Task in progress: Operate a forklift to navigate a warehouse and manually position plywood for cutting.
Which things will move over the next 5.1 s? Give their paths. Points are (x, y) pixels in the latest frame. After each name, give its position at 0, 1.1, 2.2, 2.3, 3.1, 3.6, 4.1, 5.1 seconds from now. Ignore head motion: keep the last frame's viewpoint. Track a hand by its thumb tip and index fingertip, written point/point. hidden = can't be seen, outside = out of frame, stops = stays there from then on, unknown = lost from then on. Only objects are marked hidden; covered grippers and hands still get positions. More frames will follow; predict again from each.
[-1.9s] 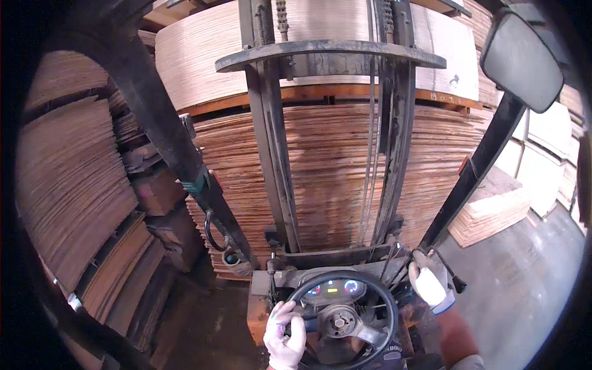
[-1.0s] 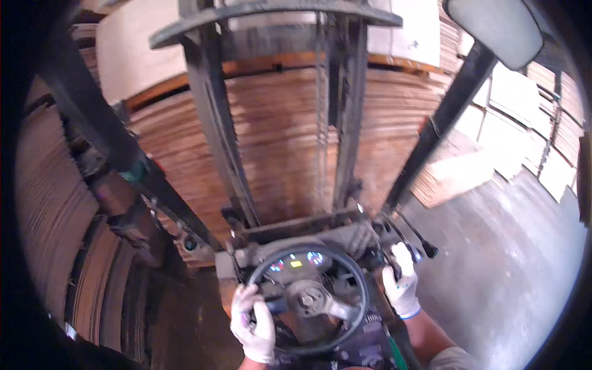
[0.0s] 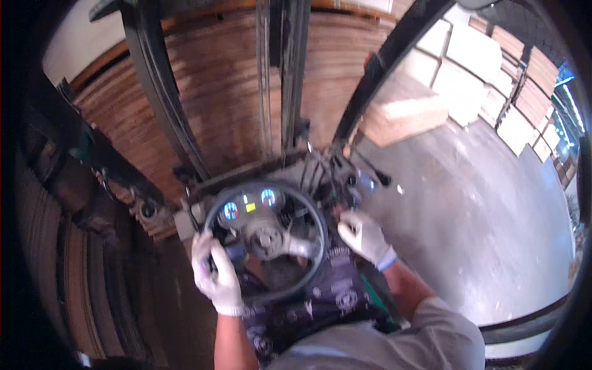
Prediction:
black forklift steering wheel: (265, 240) (267, 263) (260, 260) (261, 260) (265, 258) (261, 255) (263, 256) (285, 271)
black-handled lift lever: (352, 194) (352, 194) (352, 194) (352, 194) (352, 194) (352, 194) (352, 194) (378, 204)
gear lever with round black knob: (344, 220) (355, 239) stops
left hand: (214, 247)/(213, 241) (230, 206)/(227, 205) (337, 238)/(329, 234) (336, 237)/(329, 232) (342, 234)/(335, 229) (342, 234)/(336, 223) (342, 229)/(336, 221) (330, 312)/(325, 307)
right hand: (340, 227)/(342, 219) (367, 151)/(364, 168) (374, 182)/(373, 187) (376, 184)/(375, 183) (481, 204)/(470, 173) (460, 207)/(451, 172) (431, 192)/(420, 156) (373, 202)/(369, 186)

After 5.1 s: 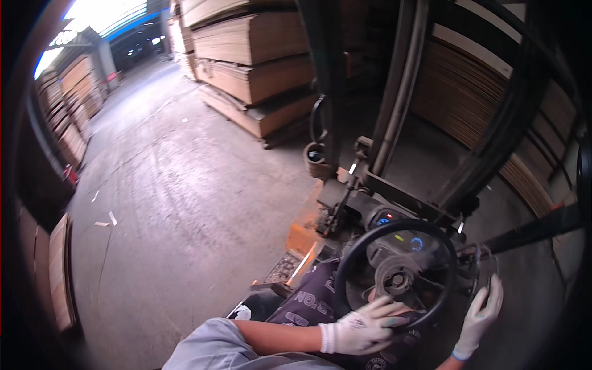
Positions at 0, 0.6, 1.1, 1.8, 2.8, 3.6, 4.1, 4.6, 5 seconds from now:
black forklift steering wheel: (397, 279) (397, 272) (426, 287) (457, 320) outside hidden hidden hidden hidden
black-handled lift lever: (476, 298) (469, 286) (494, 296) (532, 299) (514, 319) (524, 313) hidden hidden hidden
gear lever with round black knob: (429, 309) (429, 309) (429, 309) (429, 309) (429, 309) (429, 309) (429, 309) (429, 309) (462, 314)
left hand: (386, 339)/(388, 331) (448, 237)/(450, 230) (440, 342)/(445, 336) (426, 337)/(427, 329) outside unknown
right hand: (485, 290)/(493, 277) (464, 281)/(475, 273) (488, 288)/(495, 281) (524, 292)/(528, 286) (515, 296)/(517, 286) (518, 283)/(519, 269) (529, 306)/(531, 293) (523, 338)/(529, 324) (479, 313)/(468, 313)

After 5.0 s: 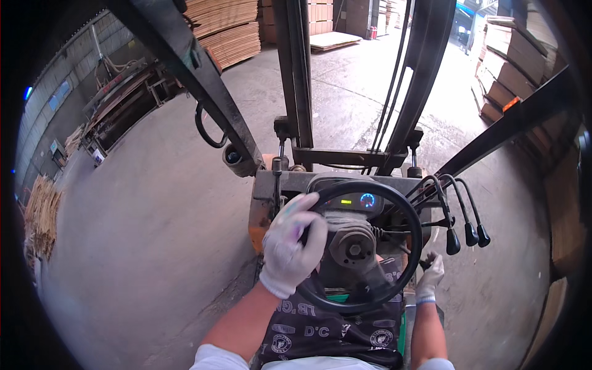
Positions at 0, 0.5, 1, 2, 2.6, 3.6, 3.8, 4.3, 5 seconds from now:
black forklift steering wheel: (353, 247) (360, 239) (351, 247) (353, 249) (349, 250) (352, 246) (350, 248) (365, 252) (351, 246)
black-handled lift lever: (452, 241) (452, 241) (452, 241) (451, 183) (448, 183) (448, 178) (448, 179) (460, 184) (458, 185)
gear lever with round black knob: (428, 264) (427, 210) stops
left hand: (321, 223)/(319, 222) (425, 273)/(418, 272) (314, 251)/(310, 254) (310, 234)/(307, 233) (310, 219)/(310, 218) (418, 202)/(414, 199) (421, 206)/(415, 203) (436, 266)/(431, 264) (391, 312)/(392, 303)
right hand: (438, 255)/(432, 252) (427, 204)/(426, 210) (429, 267)/(426, 256) (445, 170)/(447, 163) (443, 172)/(445, 166) (443, 169)/(444, 167) (442, 169)/(443, 167) (454, 171)/(454, 169) (452, 176)/(455, 171)

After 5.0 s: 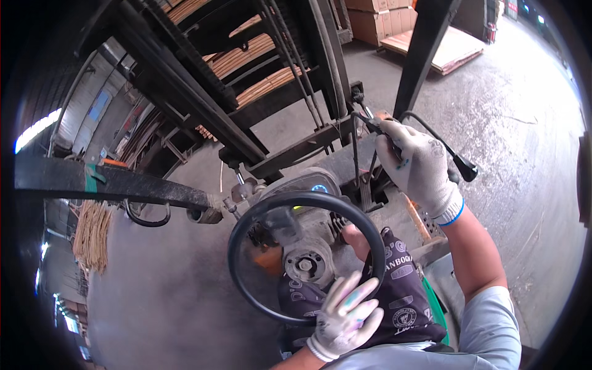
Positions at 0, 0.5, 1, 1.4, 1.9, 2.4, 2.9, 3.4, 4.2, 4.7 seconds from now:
black forklift steering wheel: (306, 260) (307, 256) (310, 254) (311, 255) (314, 266) (309, 278) (308, 283) (303, 295) (314, 269) (306, 274)
black-handled lift lever: (392, 148) (398, 142) (404, 155) (425, 215) (433, 220) (435, 220) (427, 214) (435, 198) (431, 206) (425, 221)
black-handled tilt lever: (451, 174) (451, 174) (451, 174) (451, 174) (451, 174) (451, 174) hidden hidden (431, 132) (448, 186)
left hand: (378, 311)/(373, 304) (265, 312)/(276, 306) (273, 315)/(284, 306) (275, 316)/(287, 306) (292, 319)/(295, 314) (309, 316)/(304, 314) (296, 308)/(293, 306) (265, 285)/(264, 285) (257, 287)/(261, 286) (258, 290)/(262, 289)
right hand: (384, 139)/(385, 130) (391, 136)/(391, 125) (394, 152)/(397, 139) (426, 225)/(426, 201) (430, 216)/(426, 197) (433, 215)/(430, 198) (426, 208)/(420, 187) (430, 201)/(433, 184) (416, 128)/(413, 116) (421, 250)/(418, 216)

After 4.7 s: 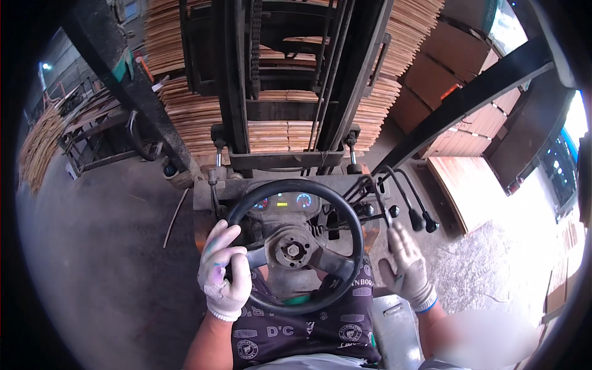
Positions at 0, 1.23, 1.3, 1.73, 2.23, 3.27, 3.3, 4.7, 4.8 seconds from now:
black forklift steering wheel: (293, 248) (289, 241) (289, 242) (292, 245) (291, 245) (292, 272) (291, 272) (292, 280) (293, 275)
black-handled lift lever: (395, 236) (394, 222) (396, 218) (396, 218) (396, 218) (401, 241) (401, 243) (409, 255) (408, 253)
black-handled tilt lever: (415, 219) (415, 219) (415, 219) (421, 176) (418, 177) (415, 230) (415, 230) hidden hidden
left hand: (234, 253)/(239, 253) (234, 254)/(240, 252) (234, 255)/(240, 253) (233, 254)/(239, 253) (232, 253)/(239, 253) (245, 271)/(244, 271) (245, 272)/(244, 272) (251, 283)/(252, 284) (249, 280)/(251, 281)
right hand: (385, 261)/(393, 229) (394, 250)/(398, 222) (405, 238)/(409, 212) (411, 164)/(411, 160) (411, 167)/(411, 162) (395, 236)/(399, 230) (394, 237)/(399, 230) (405, 254)/(411, 240) (403, 253)/(410, 238)

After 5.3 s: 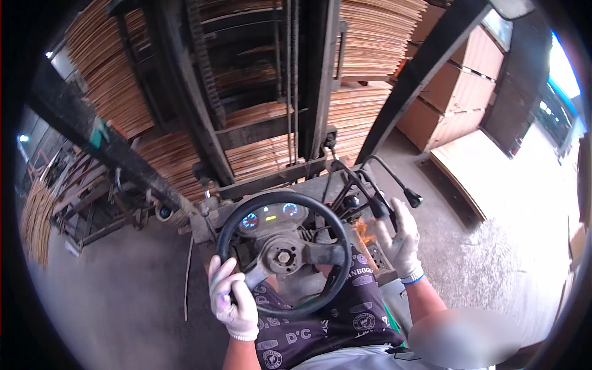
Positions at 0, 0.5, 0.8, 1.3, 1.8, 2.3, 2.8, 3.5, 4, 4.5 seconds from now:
black forklift steering wheel: (283, 255) (298, 242) (292, 244) (289, 251) (290, 265) (281, 278) (273, 292) (285, 224) (298, 215) (325, 237)
black-handled lift lever: (380, 209) (381, 203) (381, 203) (384, 209) (391, 220) (402, 220) (410, 215) (365, 159) (368, 154) (390, 160)
black-handled tilt lever: (394, 215) (399, 190) (399, 190) hidden hidden hidden hidden hidden hidden hidden
gear lever with round black knob: (352, 202) (352, 195) (373, 239) (386, 259) stops
left hand: (231, 281)/(238, 279) (244, 268)/(247, 263) (241, 271)/(243, 265) (266, 295)/(268, 295) (368, 291)/(362, 282) (291, 199)/(285, 210) (234, 263)/(227, 260) (224, 225)/(228, 221) (249, 240)/(249, 233) (318, 288)/(315, 284)
right hand: (384, 223)/(395, 202) (347, 191)/(347, 196) (370, 235)/(368, 230) (373, 208)/(381, 189) (384, 218)/(386, 204) (394, 216)/(396, 202) (405, 211)/(406, 195) (361, 157)/(359, 148) (367, 152)/(366, 146) (386, 160)/(388, 159)

